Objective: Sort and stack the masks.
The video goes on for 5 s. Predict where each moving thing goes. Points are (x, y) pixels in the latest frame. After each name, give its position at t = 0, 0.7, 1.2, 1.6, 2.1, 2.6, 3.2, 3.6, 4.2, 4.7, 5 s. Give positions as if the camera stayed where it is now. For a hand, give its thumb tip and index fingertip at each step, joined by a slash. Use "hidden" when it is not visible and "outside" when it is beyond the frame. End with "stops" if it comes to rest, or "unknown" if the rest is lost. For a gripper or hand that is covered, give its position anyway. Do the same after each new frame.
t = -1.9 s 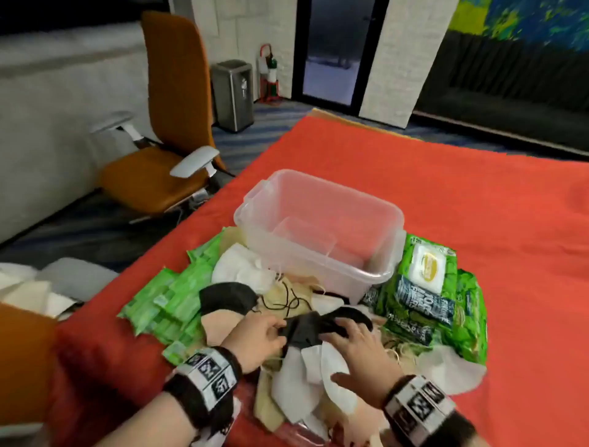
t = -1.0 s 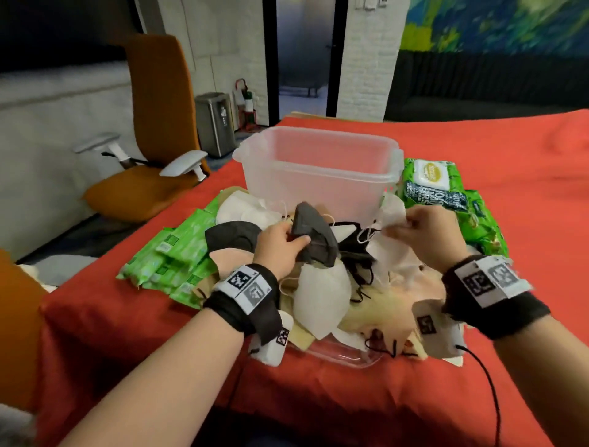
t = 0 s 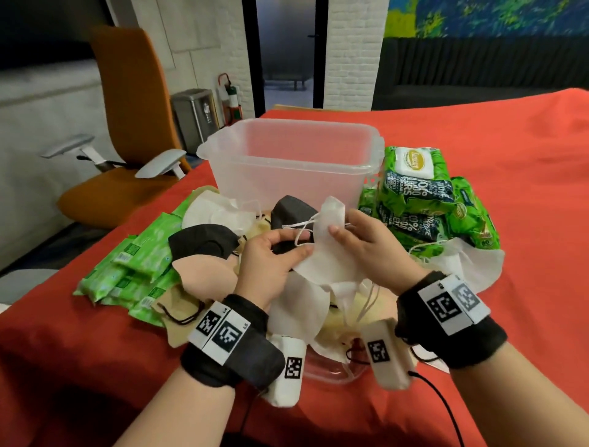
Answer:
black mask: (291, 219) (252, 217) (269, 211) (254, 219) (250, 225) (265, 213) (253, 229) (242, 215) (256, 214) (262, 217) (259, 223)
bunch of white masks: (329, 247) (304, 263) (303, 268) (318, 255) (338, 232) (304, 230) (299, 247) (303, 233) (281, 253) (282, 265) (288, 262)
left hand: (312, 245)/(309, 234) (274, 232)/(279, 233) (277, 237)/(291, 226) (268, 236)/(273, 228) (256, 232)/(261, 218) (291, 252)/(288, 227) (279, 255)/(265, 215) (249, 234)/(270, 223) (277, 246)/(280, 229) (285, 257)/(278, 229) (280, 253)/(272, 236)
right hand: (324, 223)/(323, 227) (315, 265)/(318, 237) (297, 242)/(286, 203) (328, 228)/(342, 226) (345, 193)/(350, 194) (311, 191)/(318, 194) (318, 207)/(318, 215) (343, 186)/(347, 192) (290, 226)/(280, 208) (282, 248)/(300, 230) (290, 239)/(310, 235)

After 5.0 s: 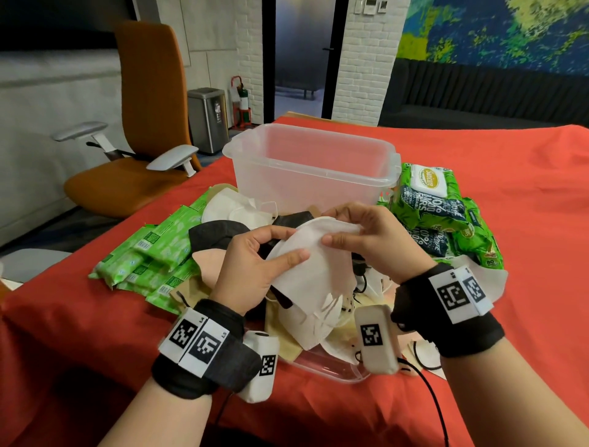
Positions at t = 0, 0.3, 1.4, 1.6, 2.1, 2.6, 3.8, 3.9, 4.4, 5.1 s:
black mask: (291, 222) (285, 219) (289, 261) (291, 253) (300, 271) (313, 213) hidden hidden hidden hidden
bunch of white masks: (315, 262) (321, 253) (323, 277) (321, 274) (344, 225) (312, 252) (240, 261) (233, 255) (229, 249) hidden
white mask: (309, 324) (309, 324) (309, 324) (309, 324) (309, 324) (309, 324) (300, 315) (293, 301) (311, 205) (322, 213)
tan mask with black loops: hidden hidden hidden hidden hidden hidden (288, 250) (288, 250) (284, 249) (288, 237)
black mask: hidden hidden hidden hidden hidden hidden (352, 258) (352, 258) (328, 260) (338, 274)
left hand: (309, 252)/(301, 236) (286, 231)/(296, 222) (295, 251)/(297, 249) (293, 241)/(295, 239) (282, 249)/(303, 232) (300, 244)/(302, 224) (239, 257)/(244, 240) (232, 254)/(236, 237) (220, 248)/(230, 231) (306, 244)/(294, 229)
right hand: (316, 241)/(334, 239) (330, 229)/(338, 221) (320, 253)/(321, 253) (321, 248)/(321, 250) (359, 204)/(355, 200) (316, 228)/(338, 199) (320, 330)/(301, 272) (313, 325)/(295, 269) (326, 223)/(336, 236) (321, 194)/(306, 234)

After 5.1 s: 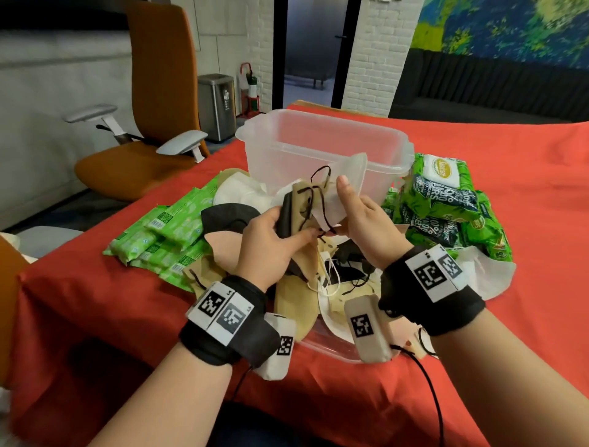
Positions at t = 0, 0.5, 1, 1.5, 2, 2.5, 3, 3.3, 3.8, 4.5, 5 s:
white mask: (344, 188) (358, 177) (314, 234) (314, 244) (308, 238) (302, 236) (290, 229) (288, 230) (267, 225) (265, 235) hidden
tan mask with black loops: (304, 217) (308, 210) (301, 194) (299, 197) (294, 195) (287, 195) (315, 192) (319, 198) (368, 151) (299, 242) (303, 238)
left hand: (318, 227)/(307, 212) (279, 226)/(289, 199) (277, 201)/(289, 206) (301, 228)/(295, 212) (296, 225)/(265, 205) (286, 227)/(297, 219) (277, 223)/(273, 196) (277, 224)/(265, 191) (247, 207)/(244, 208) (271, 213)/(287, 219) (292, 228)/(292, 221)
right hand: (336, 176)/(319, 217) (359, 183)/(358, 206) (310, 246)/(323, 215) (309, 224)/(322, 211) (306, 239)/(311, 180) (306, 266)/(297, 240) (318, 201)/(324, 166) (342, 215)/(314, 200) (383, 155)/(389, 156) (305, 226)/(320, 213) (319, 209)/(310, 207)

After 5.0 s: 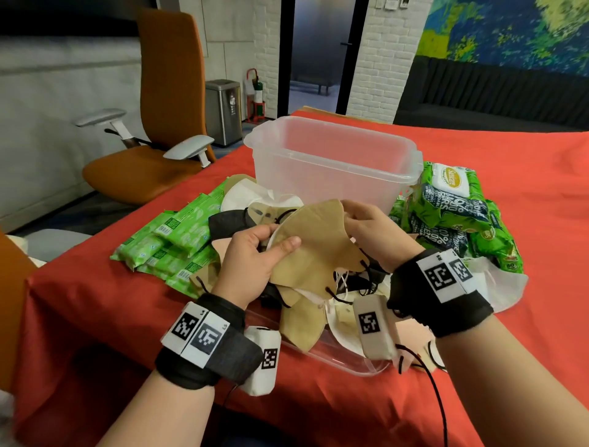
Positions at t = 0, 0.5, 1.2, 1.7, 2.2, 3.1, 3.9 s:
tan mask with black loops: (313, 249) (312, 253) (303, 245) (280, 234) (292, 262) hidden hidden
tan mask with black loops: hidden hidden (347, 233) (368, 222) (309, 227) (288, 242) hidden
beige mask: hidden hidden hidden hidden hidden (349, 187) (312, 257)
left hand: (301, 237)/(301, 230) (302, 238)/(304, 233) (285, 230)/(291, 225) (268, 228)/(256, 201) (306, 243)/(297, 219) (269, 204)/(287, 214) (309, 248)/(307, 215)
right hand: (328, 218)/(318, 215) (320, 221)/(310, 215) (331, 242)/(346, 244) (376, 181)/(395, 170) (333, 235)/(317, 224) (350, 195)/(349, 192) (311, 220)/(323, 216)

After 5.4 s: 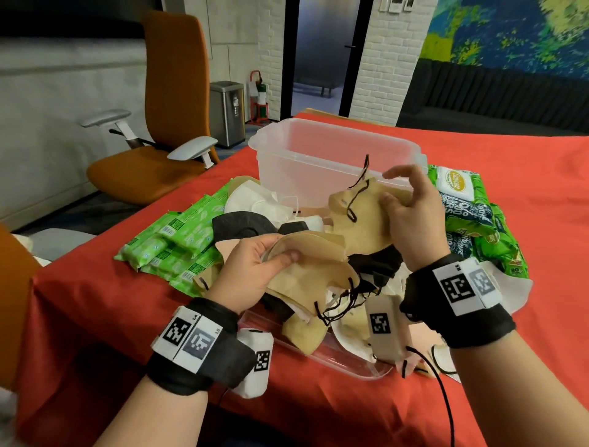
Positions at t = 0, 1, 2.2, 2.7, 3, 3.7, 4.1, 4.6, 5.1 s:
black mask: hidden hidden hidden (263, 241) (277, 224) (289, 241) (296, 251) (277, 239) hidden
bunch of white masks: hidden hidden hidden hidden hidden (257, 229) (276, 258) hidden hidden
tan mask with black loops: (364, 217) (308, 254) (298, 245) (309, 247) (306, 262) (343, 241) (310, 244) (324, 244) (311, 251)
left hand: (298, 252)/(309, 244) (296, 241)/(303, 244) (290, 249)/(297, 226) (261, 220)/(280, 209) (285, 235)/(278, 186) (243, 210)/(252, 200) (286, 204)/(296, 229) (272, 233)/(285, 222) (281, 225)/(304, 231)
right hand: (386, 194)/(383, 177) (303, 234)/(301, 198) (307, 245)/(306, 241) (319, 232)/(329, 222) (296, 252)/(299, 223) (344, 224)/(331, 223) (314, 236)/(284, 236) (316, 241)/(304, 215) (308, 235)/(313, 210)

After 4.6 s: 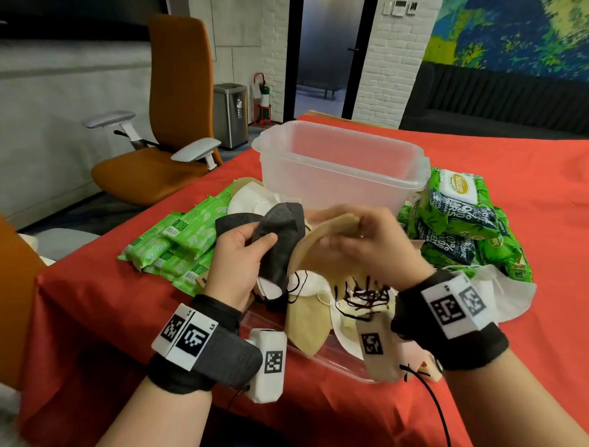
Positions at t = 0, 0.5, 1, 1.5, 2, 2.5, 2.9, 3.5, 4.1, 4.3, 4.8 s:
tan mask with black loops: (327, 247) (314, 253) (319, 251) (314, 246) (314, 241) (290, 244) (280, 240) (294, 246) (301, 248) hidden hidden
black mask: hidden hidden hidden hidden hidden hidden hidden (373, 260) (333, 217) hidden hidden
white mask: hidden hidden hidden hidden hidden hidden hidden (361, 243) (337, 184) (331, 200) (317, 237)
left hand: (275, 235)/(287, 224) (283, 228)/(306, 233) (264, 204)/(297, 229) (286, 232)/(285, 203) (295, 243)/(273, 207) (289, 243)/(284, 226) (281, 237)/(274, 224) (285, 246)/(295, 232) (309, 226)/(314, 233) (304, 212)/(322, 223) (311, 249)/(311, 233)
right hand: (318, 243)/(307, 217) (311, 237)/(316, 212) (324, 230)/(325, 186) (317, 223)/(313, 228) (316, 248)/(320, 222) (327, 267)/(328, 255) (334, 265)/(339, 257) (376, 263)/(398, 231) (340, 207)/(364, 208) (299, 246)/(301, 247) (302, 237)/(318, 206)

